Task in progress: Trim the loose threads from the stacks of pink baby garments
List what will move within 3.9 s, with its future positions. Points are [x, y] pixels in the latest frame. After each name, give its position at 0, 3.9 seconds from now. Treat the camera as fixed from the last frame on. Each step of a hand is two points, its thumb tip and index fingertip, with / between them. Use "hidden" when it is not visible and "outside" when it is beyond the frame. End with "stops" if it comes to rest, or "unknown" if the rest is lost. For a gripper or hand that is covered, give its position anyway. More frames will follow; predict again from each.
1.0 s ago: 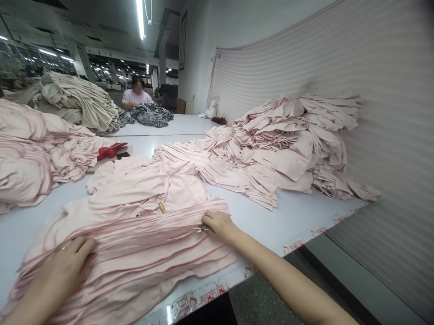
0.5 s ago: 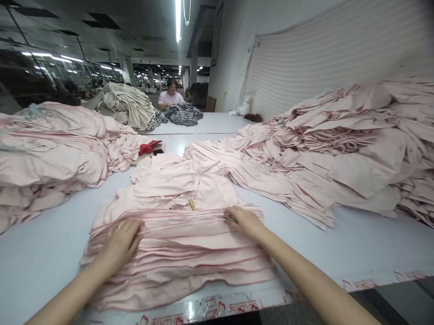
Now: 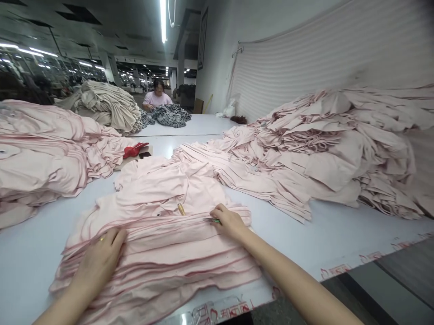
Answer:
green thread snips: [214, 220] [228, 216]
right hand: [214, 222]/[211, 216] [235, 225]/[230, 223]

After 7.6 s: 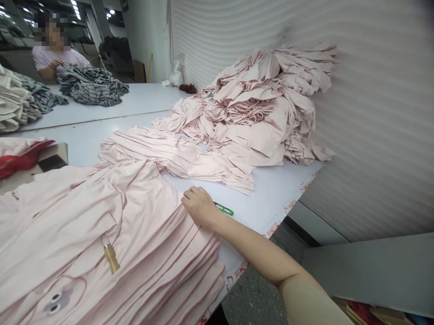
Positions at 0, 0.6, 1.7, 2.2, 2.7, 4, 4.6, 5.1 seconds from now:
right hand: [185, 202]/[184, 207] [120, 245]/[119, 241] [204, 255]/[199, 248] [200, 253]/[193, 250] [200, 244]/[191, 243] [181, 269]/[169, 263] [181, 274]/[166, 258] [156, 304]/[146, 290]

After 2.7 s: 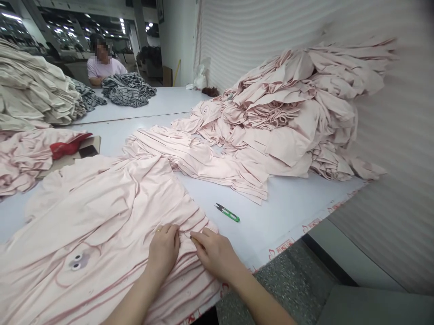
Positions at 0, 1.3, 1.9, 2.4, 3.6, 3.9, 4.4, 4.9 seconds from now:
left hand: [174, 232]/[180, 232] [152, 249]/[155, 248] [156, 244]/[160, 249] [131, 262]/[136, 260] [105, 279]/[113, 276] [102, 281]/[110, 275] [109, 291]/[117, 278] [114, 283]/[123, 282]
right hand: [198, 242]/[190, 239] [176, 260]/[167, 252] [176, 266]/[164, 248] [149, 286]/[142, 270] [124, 306]/[117, 283] [124, 308]/[119, 278] [132, 298]/[124, 272] [132, 289]/[129, 278]

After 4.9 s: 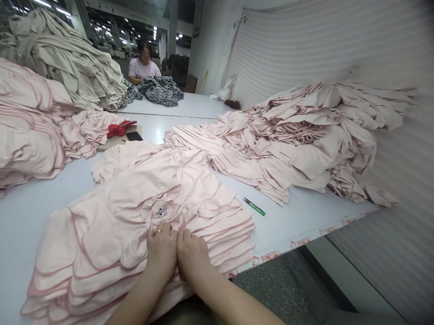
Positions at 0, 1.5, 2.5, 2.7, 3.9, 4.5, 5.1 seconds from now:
small gold pen-like tool: hidden hidden hidden hidden [244, 243] [231, 242] [219, 240]
left hand: [174, 236]/[177, 238] [146, 240]/[150, 242] [143, 231]/[144, 228] [143, 233]/[145, 229] unknown
right hand: [187, 243]/[182, 236] [175, 266]/[167, 254] [157, 258]/[152, 237] [155, 255]/[151, 233] [243, 245]/[231, 234] [223, 239]/[217, 224] [224, 248]/[214, 235]

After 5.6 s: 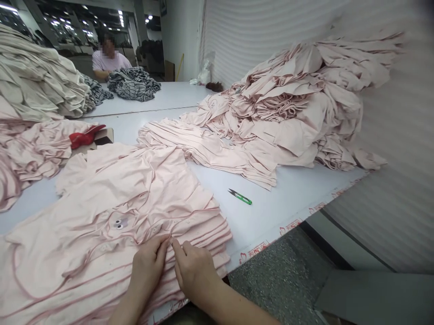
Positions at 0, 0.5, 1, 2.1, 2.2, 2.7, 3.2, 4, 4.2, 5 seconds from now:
small gold pen-like tool: [185, 255] [174, 261] [163, 267] [116, 290] [118, 289] [118, 289] hidden hidden hidden hidden
left hand: [166, 241]/[169, 238] [164, 260]/[171, 255] [145, 255]/[143, 257] [102, 278]/[106, 274] [105, 282]/[108, 276] [102, 278]/[110, 273] [103, 272]/[107, 276] [95, 269]/[102, 272] [93, 273]/[98, 278] [70, 295]/[79, 295]
right hand: [181, 263]/[174, 243] [179, 262]/[171, 248] [171, 274]/[160, 262] [124, 304]/[114, 290] [126, 306]/[115, 290] [125, 306]/[115, 283] [126, 295]/[113, 279] [123, 304]/[111, 278] [122, 309]/[108, 281] [103, 295]/[94, 273]

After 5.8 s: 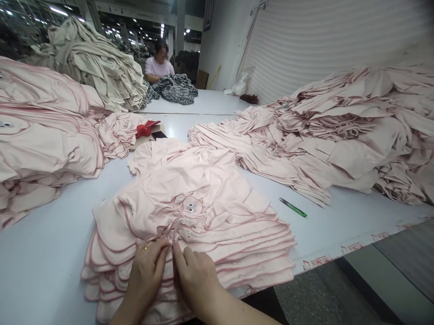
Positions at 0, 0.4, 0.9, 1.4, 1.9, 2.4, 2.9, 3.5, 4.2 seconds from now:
small gold pen-like tool: hidden hidden [258, 259] [293, 261] [292, 246] [283, 253] [273, 259] [261, 260] [247, 262]
left hand: [167, 249]/[170, 245] [165, 238]/[168, 239] [196, 239]/[197, 230] [262, 237]/[264, 240] [267, 236]/[264, 234] [271, 242]/[271, 241] [255, 244]/[252, 243] [254, 252]/[256, 245] [232, 249]/[230, 247]
right hand: [180, 263]/[175, 242] [188, 265]/[177, 245] [264, 267]/[250, 252] [300, 268]/[285, 253] [301, 259]/[288, 240] [292, 266]/[282, 246] [283, 271]/[270, 253] [263, 262]/[256, 243] [258, 276]/[246, 259]

